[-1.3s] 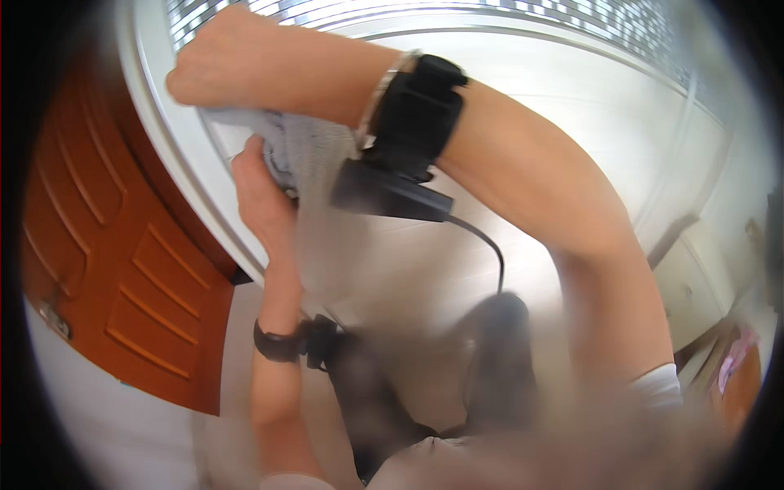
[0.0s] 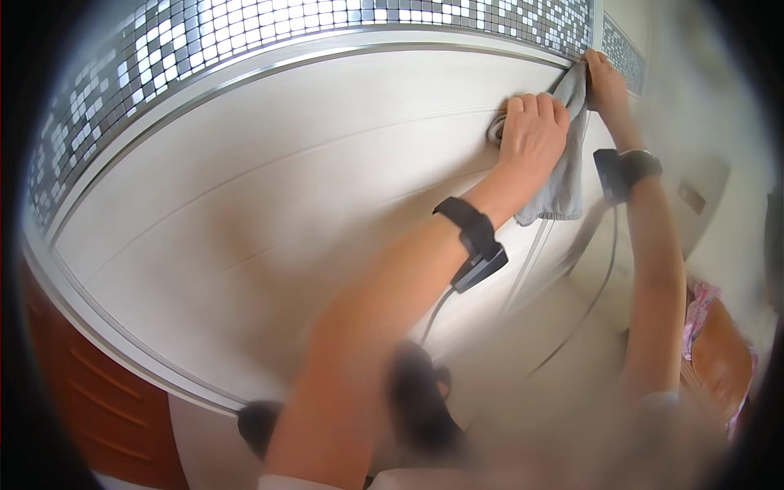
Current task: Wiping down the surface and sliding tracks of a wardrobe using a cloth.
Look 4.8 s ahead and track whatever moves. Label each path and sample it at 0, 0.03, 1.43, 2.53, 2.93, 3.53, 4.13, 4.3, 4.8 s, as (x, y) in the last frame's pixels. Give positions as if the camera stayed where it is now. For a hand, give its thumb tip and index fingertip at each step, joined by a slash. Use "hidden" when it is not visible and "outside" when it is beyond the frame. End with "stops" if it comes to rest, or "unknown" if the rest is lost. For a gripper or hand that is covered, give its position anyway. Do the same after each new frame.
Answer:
gray cloth: (561, 153) (558, 156) (302, 358) (303, 312) (305, 273) (406, 336) (438, 320) (425, 313) (274, 366)
left hand: (544, 123)/(550, 100) (536, 130)/(542, 106) (282, 326)/(258, 294) (263, 341)/(269, 326) (255, 311)/(255, 290) (378, 356)/(380, 346) (418, 336)/(418, 327) (407, 332)/(410, 322) (244, 378)/(244, 366)
right hand: (587, 68)/(584, 58) (582, 68)/(578, 58) (387, 424)/(386, 387) (354, 308)/(322, 303) (362, 249)/(356, 229) (446, 324)/(427, 310) (464, 308)/(458, 295) (471, 303)/(458, 287) (320, 362)/(299, 361)

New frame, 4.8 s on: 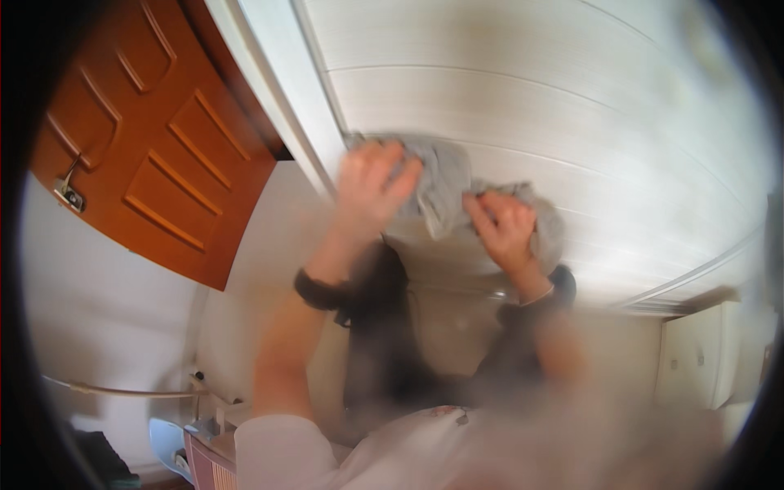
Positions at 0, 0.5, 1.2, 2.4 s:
gray cloth: (446, 184) (399, 129) (391, 224) (376, 66)
left hand: (406, 175)/(422, 160) (332, 139)/(345, 103) (336, 233)/(343, 200) (352, 113)/(337, 50)
right hand: (486, 215)/(473, 197) (508, 191)/(491, 148) (437, 245)/(424, 223) (413, 96)/(380, 51)

